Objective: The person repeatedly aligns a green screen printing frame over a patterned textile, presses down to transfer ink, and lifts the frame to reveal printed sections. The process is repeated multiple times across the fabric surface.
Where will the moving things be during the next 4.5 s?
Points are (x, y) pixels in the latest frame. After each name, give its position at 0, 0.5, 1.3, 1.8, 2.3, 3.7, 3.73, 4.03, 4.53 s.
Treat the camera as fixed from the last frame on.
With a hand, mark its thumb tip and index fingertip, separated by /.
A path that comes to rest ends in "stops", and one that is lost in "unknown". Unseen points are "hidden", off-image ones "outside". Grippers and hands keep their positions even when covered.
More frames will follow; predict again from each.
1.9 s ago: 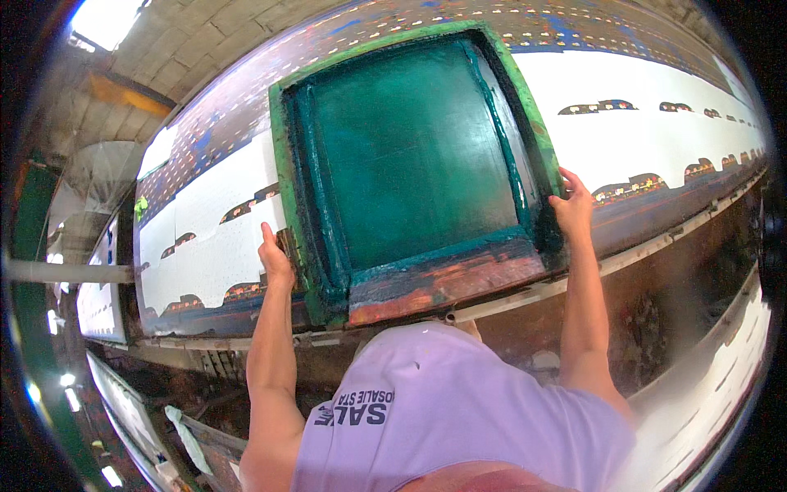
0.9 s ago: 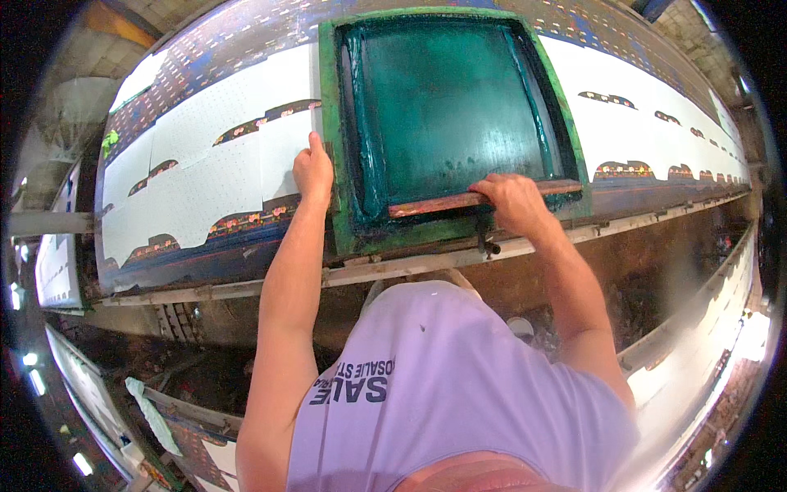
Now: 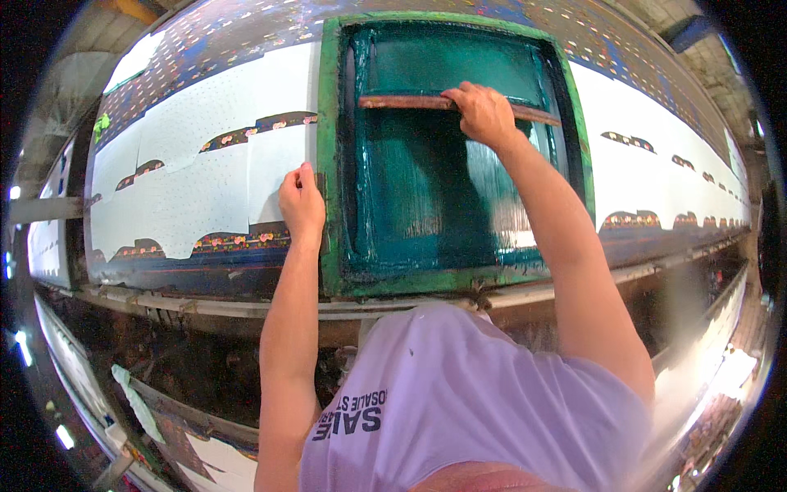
green screen printing frame: (453, 150) (447, 144) (451, 150) (456, 154) (459, 147) (517, 146) (528, 142) (593, 151) (636, 162)
long wooden squeegee: (462, 106) (457, 27) (466, 83) (478, 229) (477, 270) (503, 265) (513, 259) (584, 248) (633, 250)
left hand: (305, 164)/(307, 176) (293, 178)/(293, 189) (297, 168)/(299, 174) (310, 159)/(311, 161) (299, 154)/(297, 154) (295, 139)/(323, 163) (303, 135)/(333, 160) (424, 115)/(452, 149) (555, 142)/(555, 160)
right hand: (464, 110)/(448, 95) (459, 35)/(440, 23) (471, 85)/(453, 78) (485, 232)/(468, 220) (463, 293)/(464, 257) (603, 202)/(609, 183) (610, 198)/(616, 180) (644, 198)/(649, 182) (666, 211)/(672, 194)

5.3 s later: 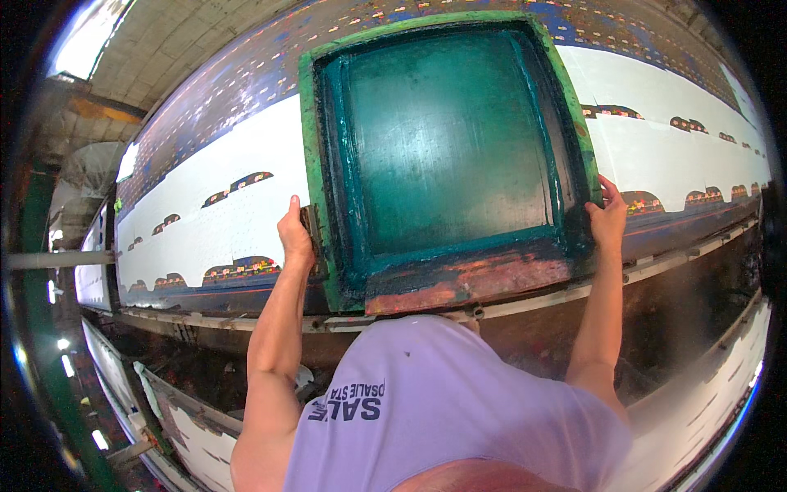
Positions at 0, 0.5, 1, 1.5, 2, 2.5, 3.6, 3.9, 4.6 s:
green screen printing frame: (445, 156) (452, 162) (440, 172) (439, 167) (438, 165) (435, 159) (443, 168) (447, 167) (448, 156)
long wooden squeegee: (470, 280) (468, 287) (470, 254) (458, 243) (439, 98) (431, 41) (457, 175) (465, 251) (472, 279)
left hand: (293, 197)/(316, 210) (306, 194)/(326, 210) (318, 186)/(322, 192) (321, 185)/(324, 191) (313, 199)/(313, 203) (305, 208)/(305, 213) (312, 195)/(318, 197) (312, 194)/(318, 193) (295, 197)/(298, 201)
right hand: (588, 204)/(598, 176) (502, 299)/(490, 276) (483, 262)/(463, 247) (467, 245)/(444, 228) (443, 102)/(422, 93) (434, 49)/(414, 40) (463, 182)/(447, 172) (472, 257)/(452, 242) (522, 264)/(521, 244)

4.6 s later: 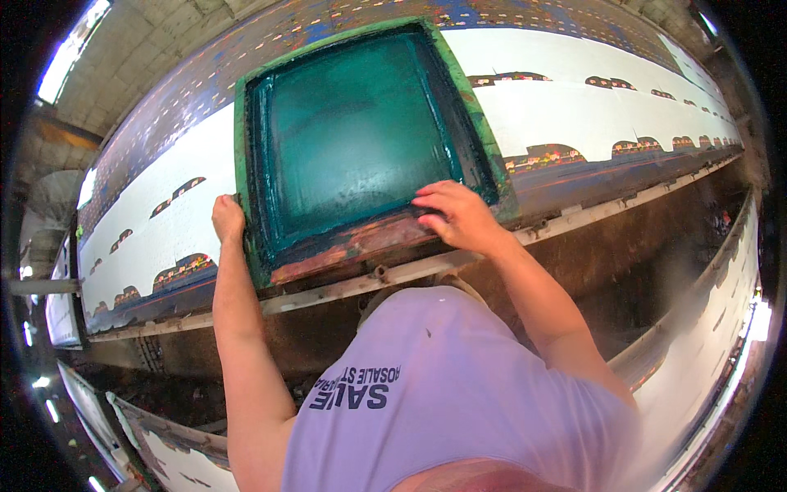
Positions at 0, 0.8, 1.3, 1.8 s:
green screen printing frame: (363, 145) (364, 140) (391, 122) (520, 91)
long wooden squeegee: (375, 240) (376, 253) (393, 235) (536, 192)
left hand: (226, 194)/(231, 200) (223, 192)/(243, 214) (205, 176)/(237, 194) (327, 94)/(358, 122)
right hand: (424, 221)/(419, 201) (484, 157)/(497, 125) (508, 125)/(508, 102) (597, 118)/(596, 103)

